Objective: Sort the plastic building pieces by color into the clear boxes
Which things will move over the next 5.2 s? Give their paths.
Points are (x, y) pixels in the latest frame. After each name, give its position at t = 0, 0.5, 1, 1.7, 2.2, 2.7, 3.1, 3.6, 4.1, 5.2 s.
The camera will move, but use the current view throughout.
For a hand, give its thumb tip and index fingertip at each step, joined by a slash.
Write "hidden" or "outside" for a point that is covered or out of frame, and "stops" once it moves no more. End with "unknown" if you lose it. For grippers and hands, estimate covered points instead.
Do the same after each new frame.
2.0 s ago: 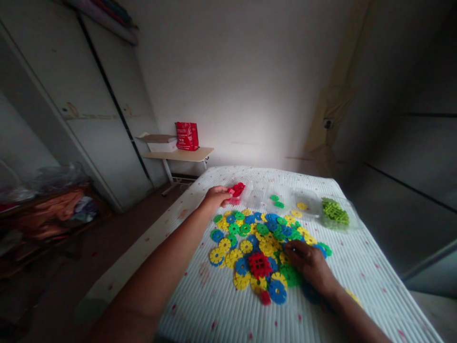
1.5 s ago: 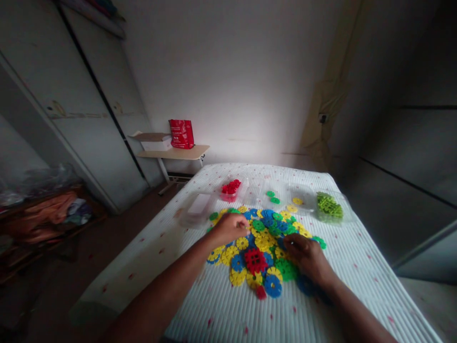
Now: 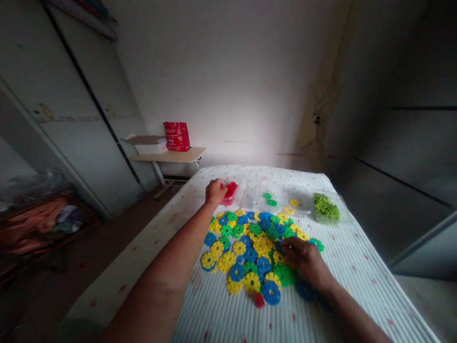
small red building block: (258, 299) (258, 299) (258, 302) (231, 210) (222, 179) (223, 186) hidden hidden hidden hidden
left hand: (224, 189)/(224, 184) (237, 214)/(240, 212) (259, 306)/(259, 312) (218, 187)/(224, 182) (219, 178)/(220, 177) (224, 186)/(227, 187) (238, 251)/(242, 232) (243, 266)/(249, 269) (224, 259)/(222, 236) (237, 245)/(240, 240)
right hand: (284, 247)/(281, 249) (285, 246)/(282, 248) (284, 246)/(281, 249) (285, 245)/(282, 249) (285, 245)/(282, 250) (288, 243)/(285, 248) (287, 242)/(288, 231) (267, 278)/(256, 257) (323, 272)/(316, 247) (263, 239)/(261, 234)

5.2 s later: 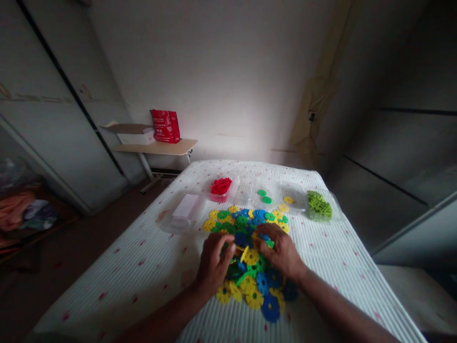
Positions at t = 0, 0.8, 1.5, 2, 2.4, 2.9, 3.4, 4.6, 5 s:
pile of colored plastic discs: (248, 257) (249, 264) (251, 275) (252, 281) (254, 285) (255, 280) (254, 264) (252, 259) (253, 263)
left hand: (232, 246)/(235, 239) (243, 216)/(236, 206) (248, 220)/(247, 209) (259, 228)/(263, 215) (266, 258)/(278, 250) outside/(257, 284) (255, 294)/(260, 255) (236, 224)/(236, 211) (237, 233)/(242, 226)
right hand: (260, 239)/(256, 233) (254, 224)/(262, 213) (248, 224)/(246, 210) (256, 231)/(260, 212) (268, 256)/(266, 229) (282, 305)/(274, 260) (269, 289)/(260, 259) (244, 222)/(243, 212) (257, 228)/(251, 220)

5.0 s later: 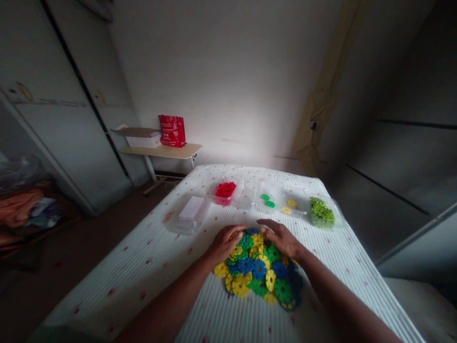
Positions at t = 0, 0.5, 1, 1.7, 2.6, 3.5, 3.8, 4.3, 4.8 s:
left hand: (242, 235)/(246, 229) (245, 254)/(250, 239) (237, 236)/(243, 229) (234, 234)/(242, 231) (233, 235)/(242, 238) (237, 253)/(242, 238) (237, 252)/(242, 239) (237, 246)/(240, 240) (232, 235)/(233, 244)
right hand: (262, 231)/(256, 224) (272, 261)/(266, 239) (273, 258)/(266, 240) (279, 249)/(269, 242) (277, 248)/(269, 242) (276, 248)/(269, 242) (276, 247)/(269, 242) (277, 247)/(269, 242) (278, 256)/(272, 245)

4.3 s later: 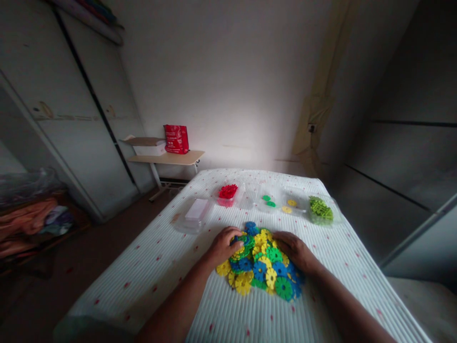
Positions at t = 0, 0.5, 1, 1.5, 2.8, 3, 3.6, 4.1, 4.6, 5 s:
green snowflake disc: (239, 238) (240, 234) (239, 231) (237, 230) (241, 229) (252, 231) (263, 236) (267, 199) hidden hidden
green snowflake disc: hidden (288, 246) (279, 250) (276, 251) (273, 251) (275, 238) (268, 235) (269, 201) hidden hidden
left hand: (240, 243)/(243, 237) (235, 233)/(236, 241) (235, 233)/(238, 236) (233, 232)/(239, 226) (236, 232)/(244, 225) (245, 235)/(254, 223) (246, 242)/(252, 226) (221, 234)/(225, 228) (237, 244)/(235, 232) (232, 241)/(235, 232)
right hand: (277, 243)/(270, 239) (278, 250)/(272, 240) (276, 259)/(272, 249) (276, 256)/(276, 255) (276, 252)/(274, 252) (277, 243)/(277, 244) (265, 235)/(265, 237) (285, 212)/(283, 215) (293, 230)/(291, 233) (293, 229)/(290, 233)

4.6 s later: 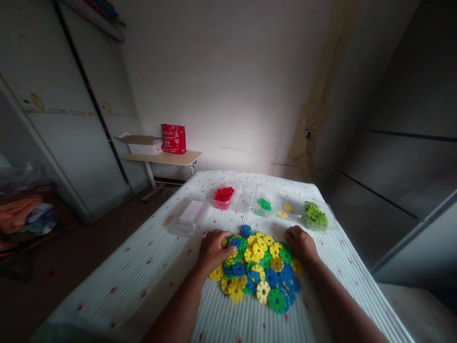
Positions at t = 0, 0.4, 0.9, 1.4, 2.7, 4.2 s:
blue snowflake disc: (235, 243) (233, 240) (229, 239) (224, 235) (222, 231) (237, 235)
blue snowflake disc: (245, 230) (245, 230) (245, 230) (245, 230) (259, 233) (241, 233)
left hand: (231, 249)/(230, 236) (227, 245)/(230, 236) (229, 245)/(228, 237) (224, 239)/(224, 241) (223, 234)/(224, 235) (236, 241)/(237, 233)
right hand: (289, 235)/(286, 238) (289, 235)/(286, 238) (289, 235)/(287, 238) (250, 224)/(248, 221) (260, 238)/(254, 231) (242, 237)/(237, 231)

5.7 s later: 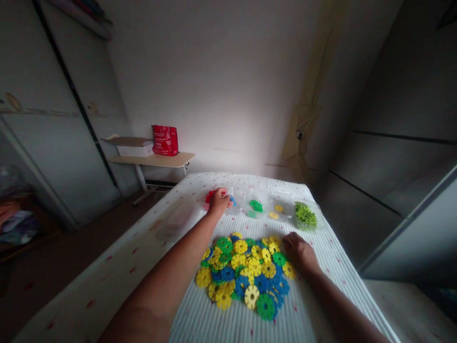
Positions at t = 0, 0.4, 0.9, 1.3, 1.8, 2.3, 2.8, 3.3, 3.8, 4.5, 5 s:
yellow snowflake disc: hidden (275, 240) (275, 240) (280, 242) (277, 247) (275, 250) (302, 255) (299, 273) (277, 208) stops
yellow snowflake disc: (289, 271) (289, 271) (289, 271) (289, 271) (289, 271) (289, 271) (289, 271) (298, 277) (276, 210) stops
left hand: (230, 197)/(230, 192) (213, 234)/(216, 233) (207, 248)/(211, 247) (207, 249)/(211, 249) (207, 248)/(211, 249) (207, 249)/(211, 249) (207, 249)/(212, 250) (207, 249)/(212, 250) (207, 249)/(212, 250) (206, 249)/(212, 250) (196, 245)/(204, 240)
right hand: (287, 242)/(282, 245) (287, 241)/(281, 241) (280, 244)/(272, 236) (280, 245)/(277, 241) (278, 251)/(275, 249) (276, 256)/(272, 246) (300, 262)/(294, 252) (305, 280)/(304, 277) (295, 210)/(293, 204) (287, 241)/(283, 243) (287, 241)/(284, 242)

